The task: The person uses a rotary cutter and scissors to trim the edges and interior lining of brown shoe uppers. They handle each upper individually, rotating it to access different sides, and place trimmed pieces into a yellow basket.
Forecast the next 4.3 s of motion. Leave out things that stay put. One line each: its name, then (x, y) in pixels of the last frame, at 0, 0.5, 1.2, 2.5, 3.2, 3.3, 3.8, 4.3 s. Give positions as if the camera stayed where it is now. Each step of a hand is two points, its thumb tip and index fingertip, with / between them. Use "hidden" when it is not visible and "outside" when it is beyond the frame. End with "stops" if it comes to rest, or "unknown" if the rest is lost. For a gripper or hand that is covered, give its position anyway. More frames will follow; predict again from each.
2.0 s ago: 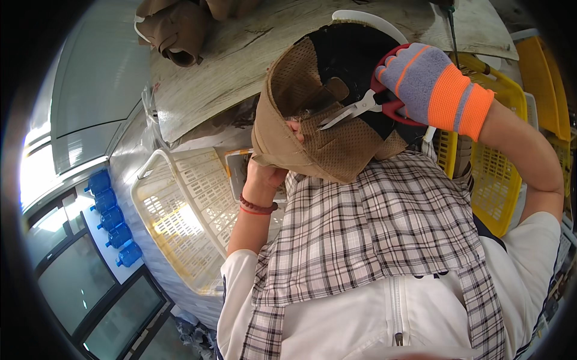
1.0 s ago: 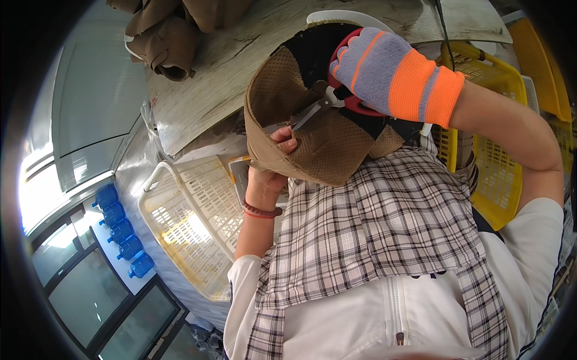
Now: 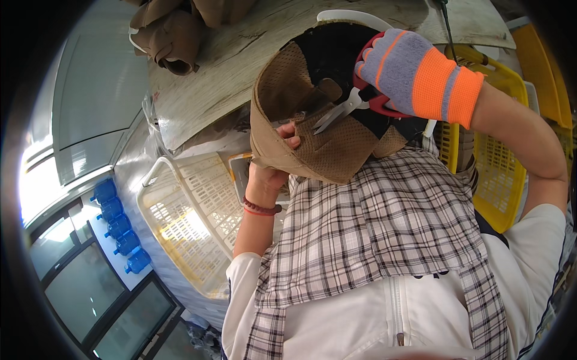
red-handled scissors: (355, 100) (359, 83) (350, 112) (395, 77) (424, 86) (390, 80) (413, 91) (428, 90)
brown shoe upper: (325, 103) (330, 102) (321, 122) (299, 104) (420, 98) (394, 104) (404, 103) (406, 100)
brown shoe upper: (170, 41) (170, 41) (170, 41) (170, 41) (170, 41) (170, 41) (170, 41) (156, 51)
stack of nested brown shoe uppers: (390, 141) (390, 141) (390, 141) (390, 141) (390, 141) (331, 113) (341, 114) (341, 114)
left hand: (296, 140)/(296, 124) (280, 124)/(279, 115) (268, 100)/(280, 83) (248, 102)/(261, 86) (282, 103)/(289, 101) (291, 103)/(307, 100) (239, 91)/(235, 92) (172, 72)/(167, 81)
right hand: (389, 94)/(371, 68) (380, 112)/(385, 67) (346, 111)/(400, 137) (413, 123)/(401, 87) (401, 102)/(413, 83) (376, 115)/(380, 97) (406, 95)/(390, 93) (413, 100)/(405, 94)

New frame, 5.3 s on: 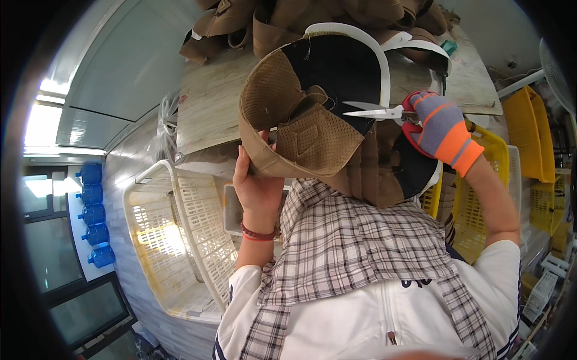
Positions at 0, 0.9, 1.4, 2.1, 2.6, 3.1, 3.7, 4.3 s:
red-handled scissors: (395, 112) (391, 122) (433, 92) (363, 121) (364, 117) (371, 128) (367, 120) (379, 167)
brown shoe upper: (311, 103) (328, 107) (336, 139) (350, 150) (349, 148) (350, 154) (350, 152) (346, 159)
left hand: (237, 151)/(248, 131) (250, 148)/(264, 126) (255, 150)/(269, 146) (270, 143)/(284, 141) (269, 142)/(284, 139) (269, 145)/(286, 140) (272, 142)/(284, 142) (272, 154)/(296, 158)
right hand: (408, 125)/(410, 107) (402, 132)/(404, 118) (434, 106)/(441, 87) (393, 128)/(383, 103) (385, 118)/(386, 103) (389, 130)/(389, 106) (391, 123)/(386, 102) (397, 174)/(397, 153)

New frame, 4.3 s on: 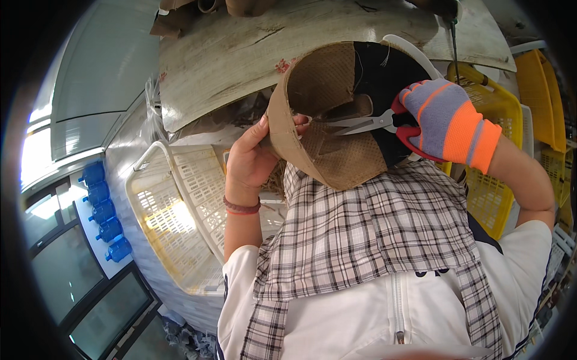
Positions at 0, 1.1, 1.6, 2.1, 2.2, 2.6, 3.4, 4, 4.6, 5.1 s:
red-handled scissors: (387, 121) (374, 112) (370, 108) (375, 101) (381, 97) (363, 110) (381, 107) (390, 119) (374, 123) (372, 119)
left hand: (258, 117)/(287, 117) (261, 123)/(285, 123) (262, 123)/(287, 123) (264, 123)/(286, 126) (264, 122)/(286, 127) (264, 123)/(283, 130) (256, 115)/(284, 127) (299, 147)/(307, 137) (305, 148)/(305, 131) (311, 149)/(310, 133)
right hand: (408, 129)/(407, 105) (397, 118)/(395, 93) (403, 117)/(398, 89) (398, 108)/(398, 83) (398, 109)/(399, 82) (385, 118)/(388, 94) (398, 122)/(402, 95) (402, 149)/(414, 104) (391, 160)/(403, 112) (386, 146)/(403, 110)

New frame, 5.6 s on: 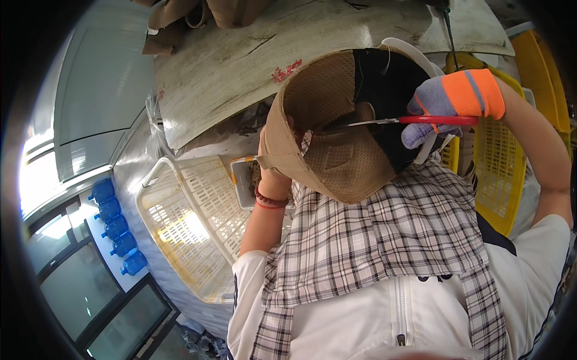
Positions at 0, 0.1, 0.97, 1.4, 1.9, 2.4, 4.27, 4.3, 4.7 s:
red-handled scissors: (398, 120) (392, 119) (372, 111) (368, 115) (438, 36) (409, 52) (364, 48) (362, 39) (484, 12)
brown shoe upper: (345, 123) (344, 123) (345, 123) (346, 124) (346, 105) (340, 104) (340, 140) stops
left hand: (284, 120)/(288, 110) (285, 119)/(289, 110) (289, 117)/(283, 97) (288, 115)/(284, 97) (283, 109)/(283, 96) (276, 107)/(282, 95) (280, 118)/(285, 112) (284, 120)/(289, 112) (267, 132)/(273, 107)
right hand: (421, 130)/(429, 130) (416, 130)/(424, 132) (377, 121)/(405, 116) (371, 122)/(406, 119) (437, 40)/(438, 70) (413, 68)/(417, 55) (390, 78)/(375, 42) (382, 71)/(369, 34) (468, 18)/(467, 18)

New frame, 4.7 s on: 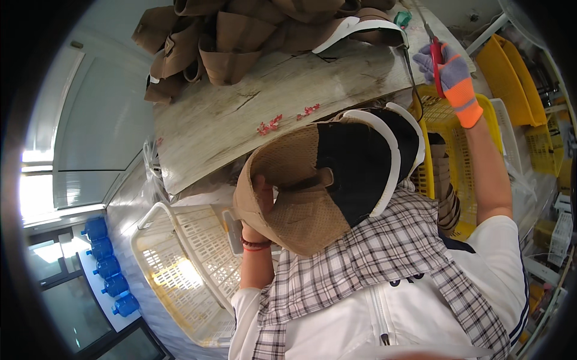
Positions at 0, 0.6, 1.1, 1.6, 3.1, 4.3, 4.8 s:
red-handled scissors: (433, 40) (456, 117) (398, 119) (382, 125) (420, 112) (330, 111) (318, 109)
brown shoe upper: (314, 180) (398, 120) (377, 148) (379, 150) (376, 148) hidden hidden
brown shoe upper: (155, 29) (155, 29) (155, 29) (155, 29) (129, 31) (317, 145) (315, 145)
stack of nested brown shoe uppers: hidden (348, 177) (314, 158) (314, 161) (375, 187) stops
left hand: (254, 178)/(259, 157) (379, 104)/(386, 87) (280, 157)/(294, 150) (284, 156)/(297, 149) (99, 90)/(101, 78) (250, 161)/(260, 154) (260, 141)/(261, 138)
right hand: (418, 52)/(420, 51) (407, 145)/(419, 104) (379, 150)/(380, 130) (366, 157)/(366, 140) (409, 135)/(403, 115) (357, 111)/(339, 87) (349, 106)/(327, 81)

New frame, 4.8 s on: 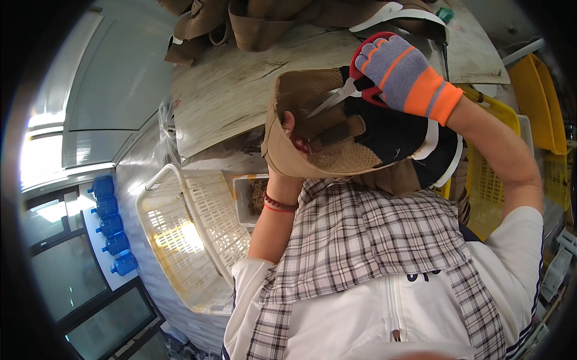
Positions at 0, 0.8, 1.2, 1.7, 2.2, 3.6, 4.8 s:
red-handled scissors: (350, 87) (352, 79) (352, 82) (357, 80) (368, 124) (364, 131) (384, 139)
brown shoe upper: (341, 123) (342, 124) (342, 124) (341, 124) (339, 136) (344, 138) (348, 138)
left hand: (284, 112)/(286, 108) (282, 112)/(286, 110) (282, 113)/(284, 110) (283, 111)/(286, 108) (300, 159)/(303, 157) (308, 161)/(313, 153) (309, 163)/(313, 155)
right hand: (382, 90)/(363, 61) (380, 71)/(364, 52) (381, 73)/(365, 56) (385, 77)/(375, 57) (401, 130)/(389, 100) (396, 124)/(381, 106) (415, 139)/(402, 114)

